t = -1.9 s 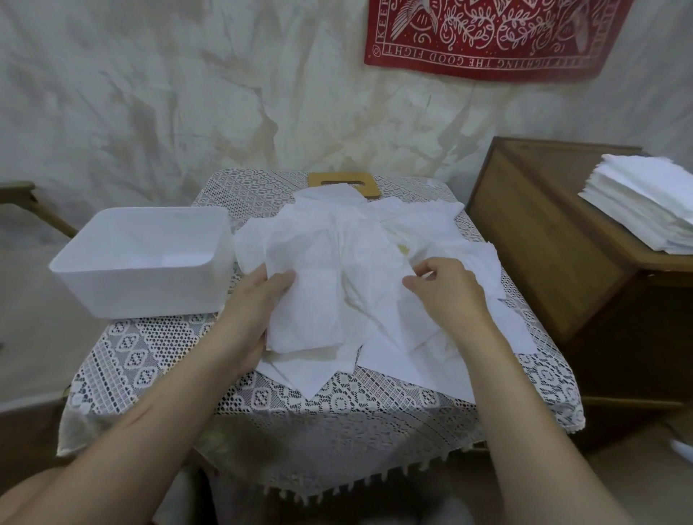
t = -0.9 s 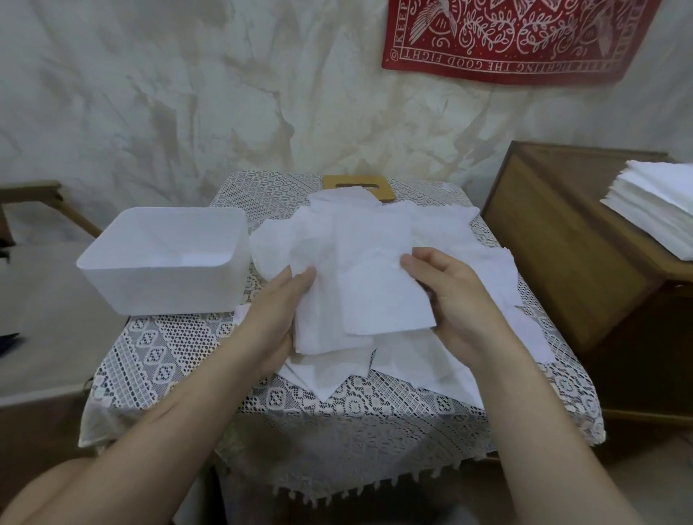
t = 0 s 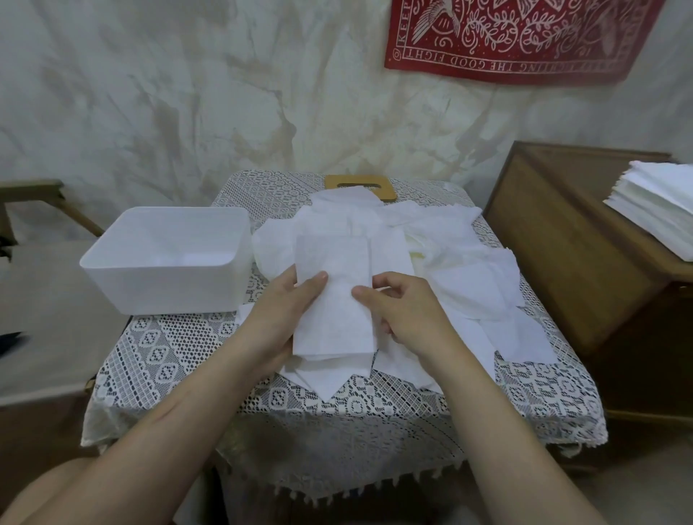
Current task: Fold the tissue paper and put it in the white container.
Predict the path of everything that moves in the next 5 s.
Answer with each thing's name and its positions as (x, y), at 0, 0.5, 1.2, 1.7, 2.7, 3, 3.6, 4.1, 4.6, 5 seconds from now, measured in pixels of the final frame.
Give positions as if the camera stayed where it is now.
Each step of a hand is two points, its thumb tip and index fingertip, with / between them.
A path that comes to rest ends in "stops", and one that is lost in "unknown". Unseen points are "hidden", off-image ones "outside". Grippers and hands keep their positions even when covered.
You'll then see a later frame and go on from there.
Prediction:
stack of folded white tissues: (335, 298) (318, 289) (318, 290) (318, 291) (331, 302) (335, 302) (335, 302) (333, 293) stops
white tissue sheet: (390, 251) (386, 265) (383, 279) (383, 286) (343, 292) (337, 298) (335, 300) (333, 292) hidden hidden
white tissue sheet: hidden hidden hidden hidden hidden hidden hidden (409, 344) (409, 344) (426, 336)
left hand: (329, 274)/(334, 265) (309, 274)/(315, 264) (311, 275)/(316, 268) (308, 274)/(317, 267) (307, 254)/(341, 265) (323, 271)/(337, 269) (323, 273)/(335, 271) (321, 275)/(329, 270) stops
right hand: (355, 285)/(361, 289) (413, 274)/(420, 266) (407, 291)/(409, 292) (393, 280)/(405, 289) (366, 273)/(360, 275) (360, 280)/(361, 281) (361, 267)/(364, 267) (372, 282)/(369, 294) (422, 310)/(432, 300) (419, 315)/(428, 319)

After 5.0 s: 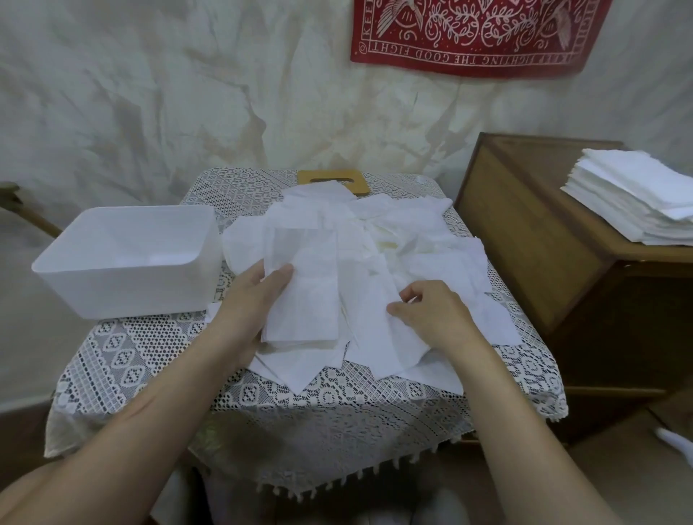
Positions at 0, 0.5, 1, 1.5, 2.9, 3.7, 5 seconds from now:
stack of folded white tissues: (302, 286) (294, 290) (309, 290) (289, 279) (288, 283) (290, 287) (304, 290)
white tissue sheet: (384, 323) (341, 251) (299, 285) hidden hidden hidden hidden
white tissue sheet: hidden hidden hidden (348, 257) (348, 279) (361, 249) (304, 288)
left hand: (288, 266)/(300, 264) (287, 262)/(302, 260) (296, 263)/(309, 260) (276, 262)/(284, 255) (276, 265)/(287, 261) (273, 264)/(287, 260) (303, 279)/(302, 264)
right hand: (390, 305)/(399, 309) (369, 251)/(373, 251) (333, 270)/(331, 276) (369, 279)/(372, 276) (357, 265)/(365, 275) (379, 238)/(368, 236) (319, 277)/(333, 301)

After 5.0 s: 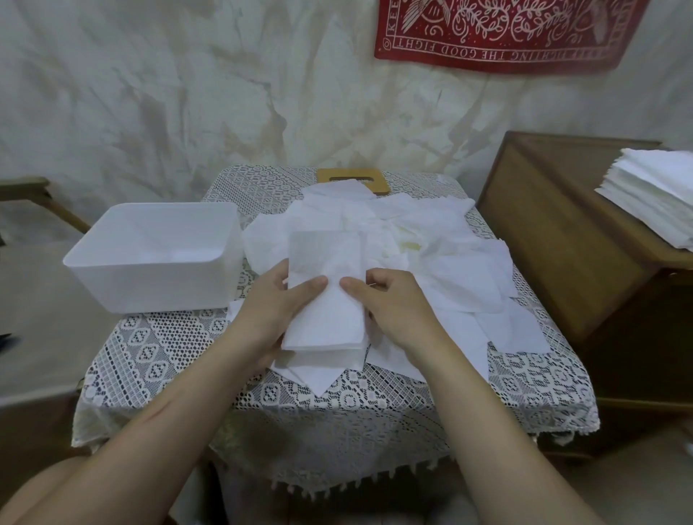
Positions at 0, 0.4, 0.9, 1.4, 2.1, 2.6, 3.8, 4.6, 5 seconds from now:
stack of folded white tissues: (326, 290) (306, 286) (305, 286) (297, 283) (303, 284) (303, 285) (301, 299) (322, 291) (304, 278)
white tissue sheet: hidden (369, 285) (364, 280) (356, 284) (365, 276) (375, 288) (342, 293) (322, 288) hidden
left hand: (325, 279)/(323, 264) (301, 270)/(302, 260) (301, 272)/(302, 262) (298, 269)/(295, 257) (299, 270)/(303, 258) (300, 272)/(304, 260) (302, 261)/(320, 257) (309, 266)/(318, 260) (299, 264)/(299, 256)
right hand: (341, 277)/(354, 302) (381, 291)/(382, 284) (382, 279)/(371, 275) (379, 288)/(363, 284) (361, 267)/(373, 273) (391, 269)/(388, 267) (355, 273)/(360, 282) (341, 270)/(356, 264) (377, 275)/(374, 278)

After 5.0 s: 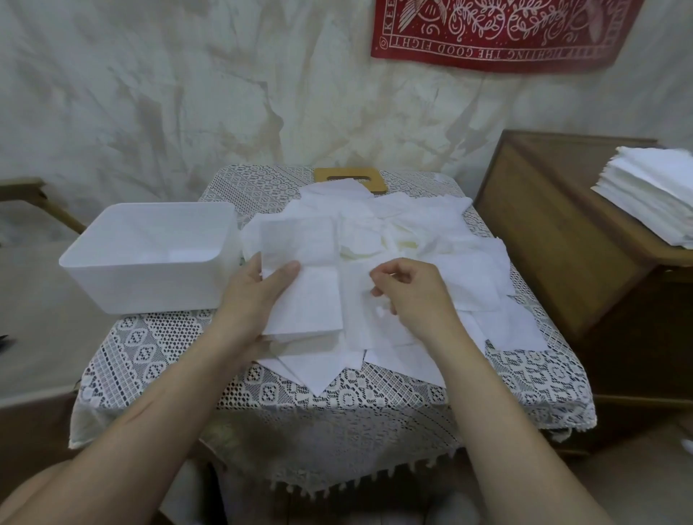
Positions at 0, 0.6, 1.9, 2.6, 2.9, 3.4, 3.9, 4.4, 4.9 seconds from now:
stack of folded white tissues: (302, 277) (305, 283) (319, 282) (301, 286) (304, 283) (307, 283) (301, 296) (326, 295) (320, 286)
white tissue sheet: (365, 306) (377, 284) (319, 280) hidden hidden hidden hidden hidden hidden
white tissue sheet: (322, 366) (322, 366) (322, 366) (345, 340) (366, 306) (371, 296) (352, 268) (332, 291) (320, 284)
left hand: (297, 264)/(297, 255) (298, 267)/(304, 259) (310, 267)/(312, 259) (293, 272)/(297, 264) (297, 266)/(300, 259) (296, 266)/(304, 262) (297, 257)/(310, 258) (305, 251)/(323, 262) (311, 269)/(318, 261)
right hand: (375, 274)/(372, 277) (390, 268)/(395, 272) (342, 272)/(342, 283) (363, 310)/(373, 313) (382, 272)/(383, 276) (381, 286)/(397, 300) (376, 267)/(369, 271) (350, 271)/(359, 287) (339, 280)/(341, 286)

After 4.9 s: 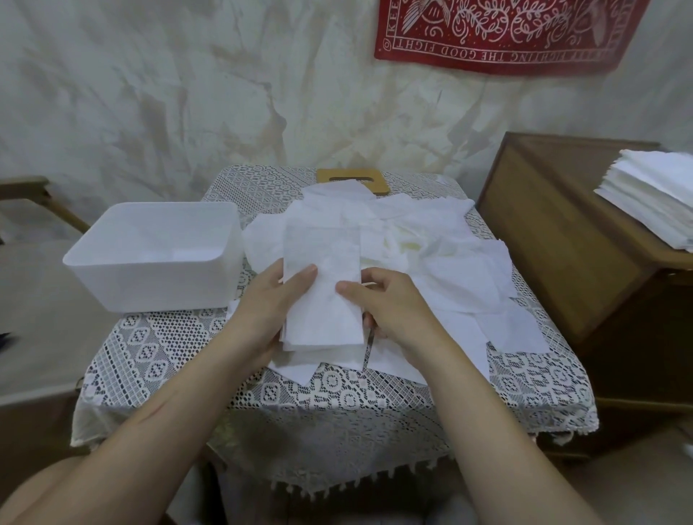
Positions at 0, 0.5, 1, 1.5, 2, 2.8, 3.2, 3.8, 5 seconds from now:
stack of folded white tissues: (323, 287) (313, 281) (307, 285) (308, 288) (307, 287) (308, 295) (316, 304) (325, 300) (331, 292)
white tissue sheet: hidden (365, 250) (363, 251) (369, 281) (360, 272) (357, 290) (345, 291) (342, 285) (331, 284)
left hand: (313, 269)/(320, 261) (304, 263)/(308, 259) (298, 267)/(303, 264) (301, 269)/(306, 266) (298, 268)/(304, 263) (306, 264)/(319, 261) (301, 247)/(330, 252) (317, 260)/(330, 258) (319, 272)/(325, 262)
right hand: (342, 281)/(344, 286) (377, 268)/(378, 250) (373, 264)/(367, 268) (370, 295)/(378, 310) (362, 265)/(371, 271) (379, 263)/(378, 263) (361, 264)/(358, 264) (366, 261)/(363, 262) (349, 271)/(347, 277)

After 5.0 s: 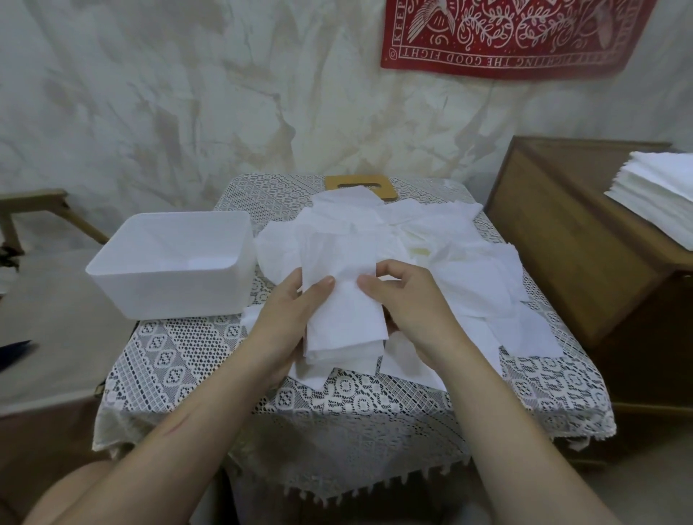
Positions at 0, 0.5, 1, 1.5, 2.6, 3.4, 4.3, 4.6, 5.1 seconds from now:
stack of folded white tissues: (342, 298) (338, 297) (338, 295) (322, 285) (316, 286) (334, 300) (339, 290) (325, 285) (319, 290)
white tissue sheet: (409, 363) (409, 363) (409, 363) (412, 322) (394, 310) (359, 293) (340, 287) (325, 280) hidden
left hand: (330, 279)/(336, 268) (324, 281)/(328, 272) (327, 280)/(332, 272) (309, 268)/(315, 262) (304, 268)/(312, 261) (322, 271)/(337, 267) (332, 278)/(333, 266) (320, 281)/(319, 265) (317, 284)/(316, 271)
right hand: (360, 277)/(358, 283) (396, 297)/(395, 301) (407, 324)/(405, 318) (403, 273)/(408, 279) (398, 281)/(406, 286) (384, 279)/(385, 288) (354, 289)/(355, 293) (362, 283)/(360, 290) (379, 311)/(390, 306)

